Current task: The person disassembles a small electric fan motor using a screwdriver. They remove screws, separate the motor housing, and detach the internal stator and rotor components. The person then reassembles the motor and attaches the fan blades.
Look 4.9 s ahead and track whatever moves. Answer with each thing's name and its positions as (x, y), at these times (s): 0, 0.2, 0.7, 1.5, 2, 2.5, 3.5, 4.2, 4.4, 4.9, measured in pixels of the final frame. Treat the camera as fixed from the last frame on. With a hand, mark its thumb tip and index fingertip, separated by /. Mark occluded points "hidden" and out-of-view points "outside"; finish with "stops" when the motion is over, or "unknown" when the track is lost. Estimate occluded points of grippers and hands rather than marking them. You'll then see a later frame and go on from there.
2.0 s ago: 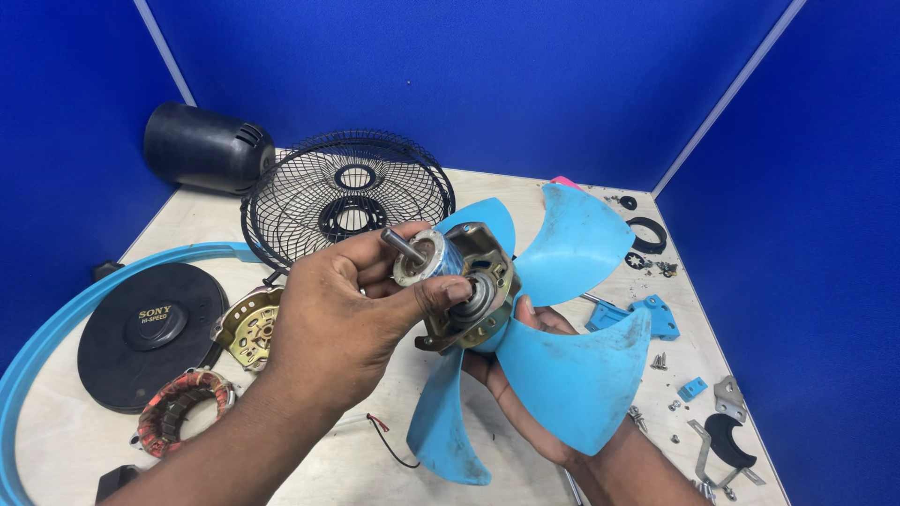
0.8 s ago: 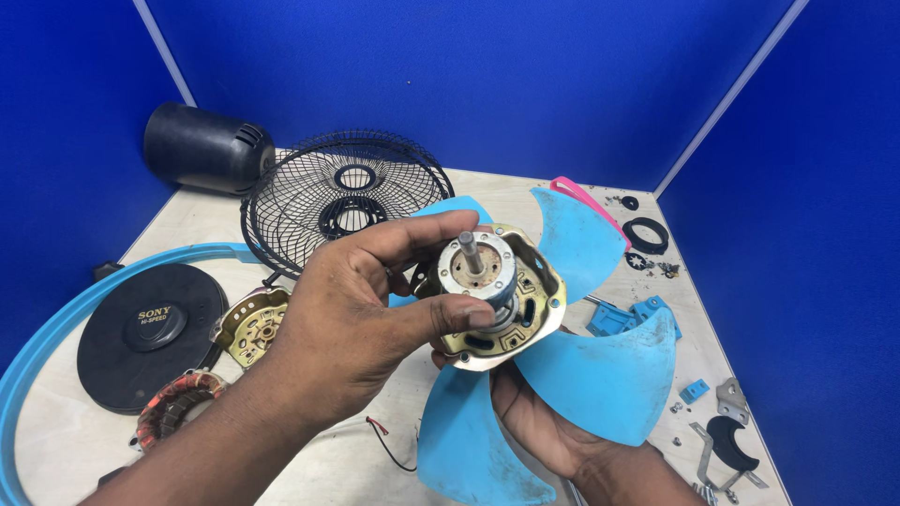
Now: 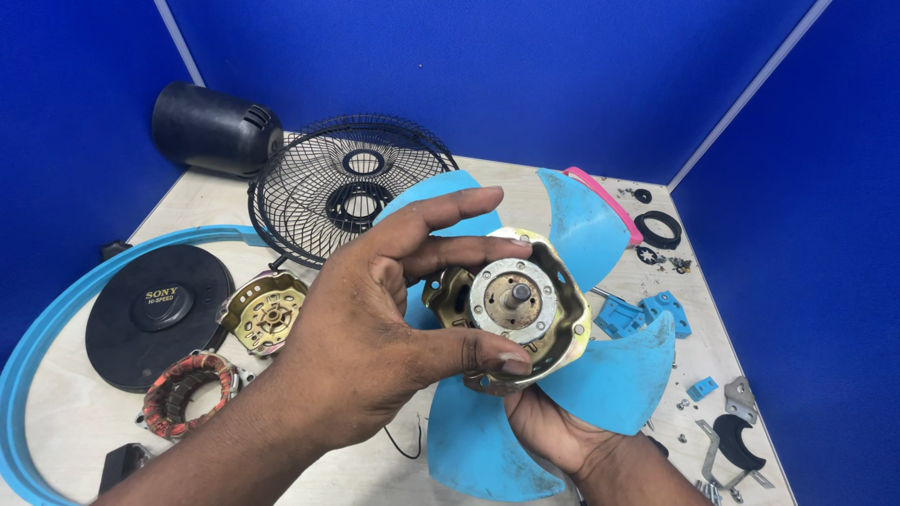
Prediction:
blue fan blades with rotor and brass motor cover: (515, 318) (513, 318) (510, 307) (505, 277) (491, 283) (478, 286) (502, 308) (507, 302) (502, 309) (506, 314)
left hand: (516, 361)/(496, 205) (516, 357)/(498, 210) (489, 328)/(475, 208) (431, 319)/(417, 251) (430, 321)/(418, 270) (475, 319)/(446, 275) (490, 366)/(447, 245) (478, 355)/(456, 249) (481, 335)/(443, 252) (421, 261)/(412, 287)
right hand: (543, 314)/(510, 293) (543, 316)/(508, 300) (542, 320)/(516, 295) (528, 279)/(534, 244) (504, 298)/(514, 243) (505, 296)/(508, 265) (517, 274)/(512, 252) (535, 272)/(524, 268) (523, 270)/(523, 265) (528, 268)/(528, 243)

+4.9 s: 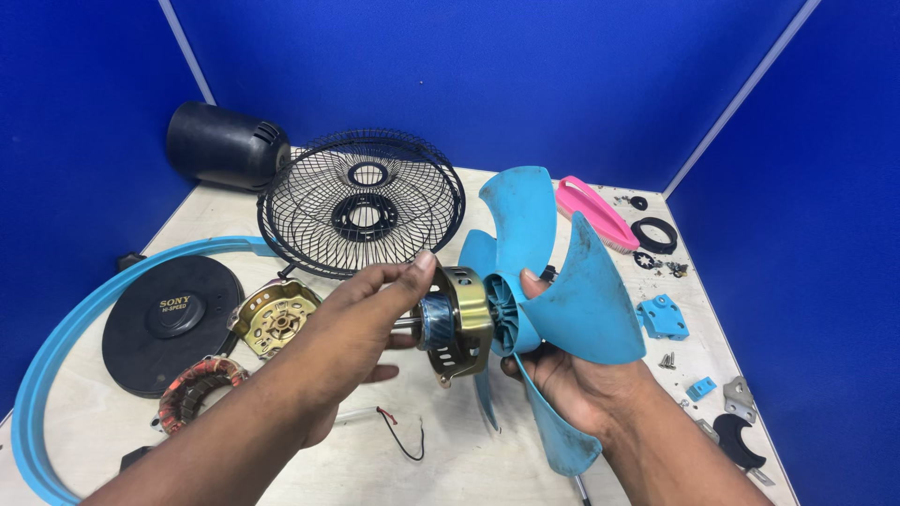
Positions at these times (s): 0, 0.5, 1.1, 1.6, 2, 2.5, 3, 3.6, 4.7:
blue fan blades with rotor and brass motor cover: (503, 313) (511, 306) (514, 303) (516, 299) (512, 304) (513, 302) (500, 298) (488, 306) (471, 321)
left hand: (421, 263)/(412, 290) (414, 240)/(427, 259) (432, 252)/(443, 270) (412, 249)/(443, 314) (415, 249)/(441, 274) (410, 252)/(420, 299) (453, 315)/(405, 265) (443, 302)/(405, 270) (485, 332)/(458, 249)
right hand: (523, 268)/(523, 245) (545, 264)/(521, 276) (538, 264)/(532, 243) (554, 259)/(524, 271) (553, 269)/(521, 276) (546, 264)/(517, 274) (521, 263)/(512, 258) (512, 273)/(490, 291) (594, 328)/(554, 334)

